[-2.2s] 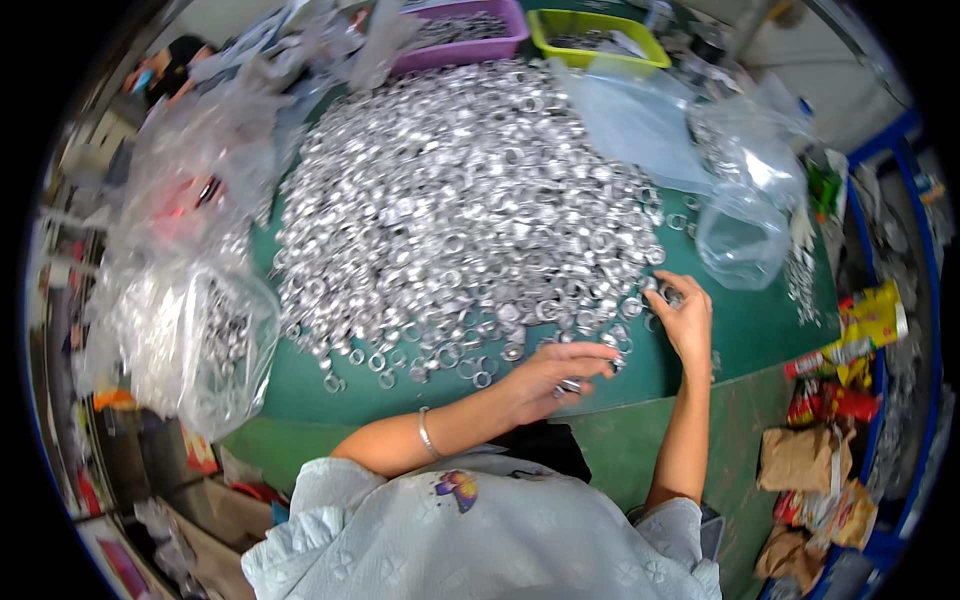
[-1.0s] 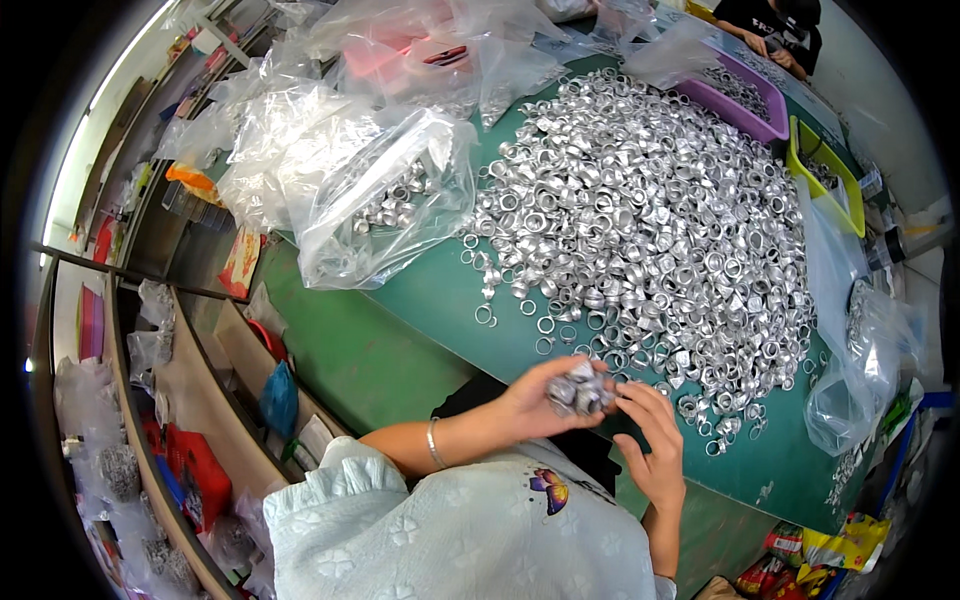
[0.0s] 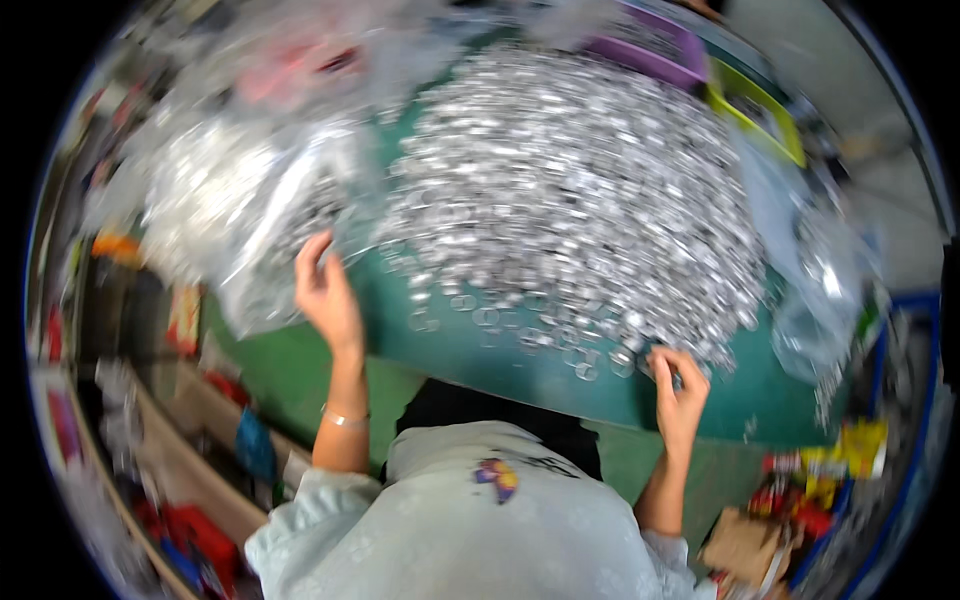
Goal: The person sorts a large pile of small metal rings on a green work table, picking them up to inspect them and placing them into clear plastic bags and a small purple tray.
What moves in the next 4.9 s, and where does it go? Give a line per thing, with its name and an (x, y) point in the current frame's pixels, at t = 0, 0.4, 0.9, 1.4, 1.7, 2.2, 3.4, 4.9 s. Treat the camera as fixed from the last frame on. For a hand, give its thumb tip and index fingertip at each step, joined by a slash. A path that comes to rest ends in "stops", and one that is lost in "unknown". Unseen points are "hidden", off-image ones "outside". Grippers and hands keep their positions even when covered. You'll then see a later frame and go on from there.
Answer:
handful of silver metal rings: hidden hidden hidden hidden hidden hidden (609, 284) (662, 293)
left hand: (333, 253)/(328, 237) (581, 314)/(602, 297) (651, 294)/(678, 270) (610, 319)/(639, 296) (630, 301)/(661, 272) (604, 320)/(636, 304) (600, 289)/(610, 264) (664, 279)/(683, 292)
right hand: (663, 359)/(660, 355) (733, 351)/(735, 353) (730, 327)/(745, 314) (674, 343)/(700, 322) (704, 322)/(724, 302) (656, 341)/(677, 307) (686, 319)/(695, 313) (739, 332)/(739, 316)

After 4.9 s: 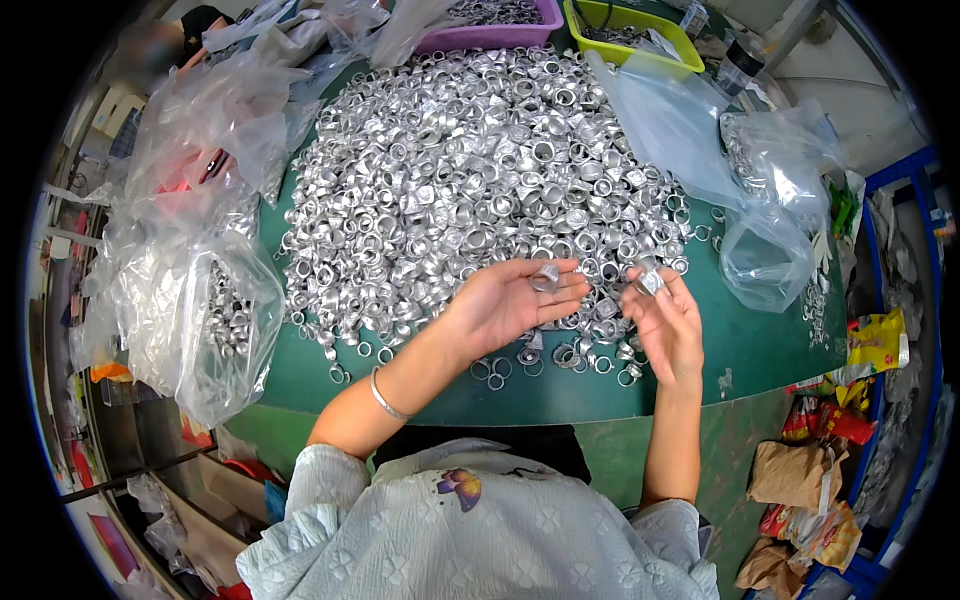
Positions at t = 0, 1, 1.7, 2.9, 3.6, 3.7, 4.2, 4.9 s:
handful of silver metal rings: (546, 277) (558, 237) hidden (576, 266) (378, 364) (360, 358) hidden hidden
small bunch of silver metal rings: (648, 280) hidden hidden (664, 260) hidden hidden hidden hidden
left hand: (540, 263)/(574, 268) (571, 215)/(585, 223) (600, 247)/(601, 238) (582, 237)/(597, 261) (366, 317)/(398, 309) (336, 329)/(352, 315) (194, 320)/(196, 306) (446, 251)/(439, 235)
right hand: (658, 289)/(654, 270) (654, 271)/(663, 252) (647, 246)/(657, 243) (685, 228)/(674, 247) (396, 396)/(361, 348) (383, 399)/(347, 351) (498, 248)/(492, 225) (513, 219)/(499, 208)

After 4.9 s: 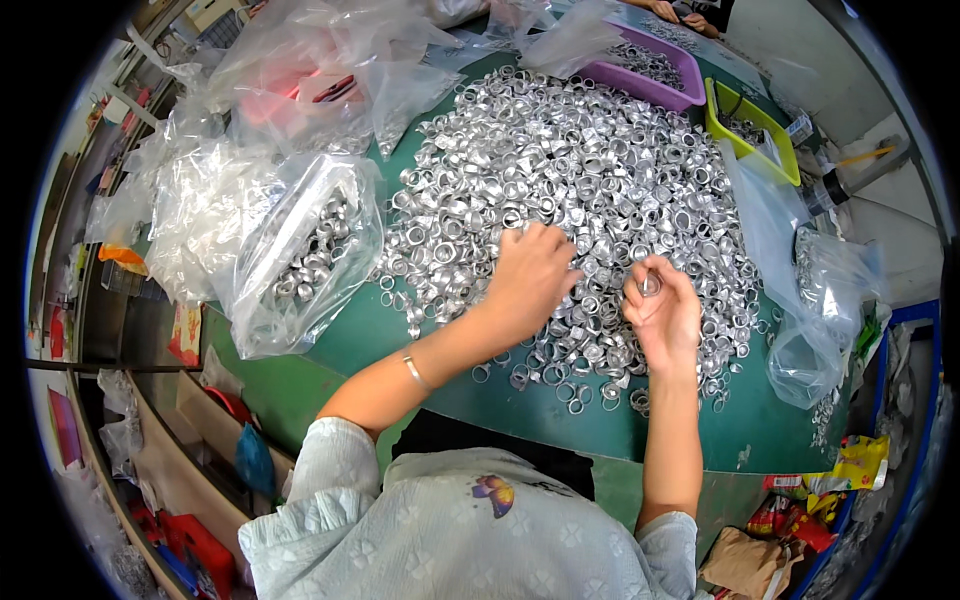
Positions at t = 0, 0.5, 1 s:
few silver metal rings: (648, 283) (627, 270) (607, 258)
left hand: (574, 274)/(573, 258) (569, 272)/(562, 259) (553, 268)/(552, 257)
right hand: (650, 270)/(640, 256) (615, 256)/(627, 251) (616, 261)/(619, 257)

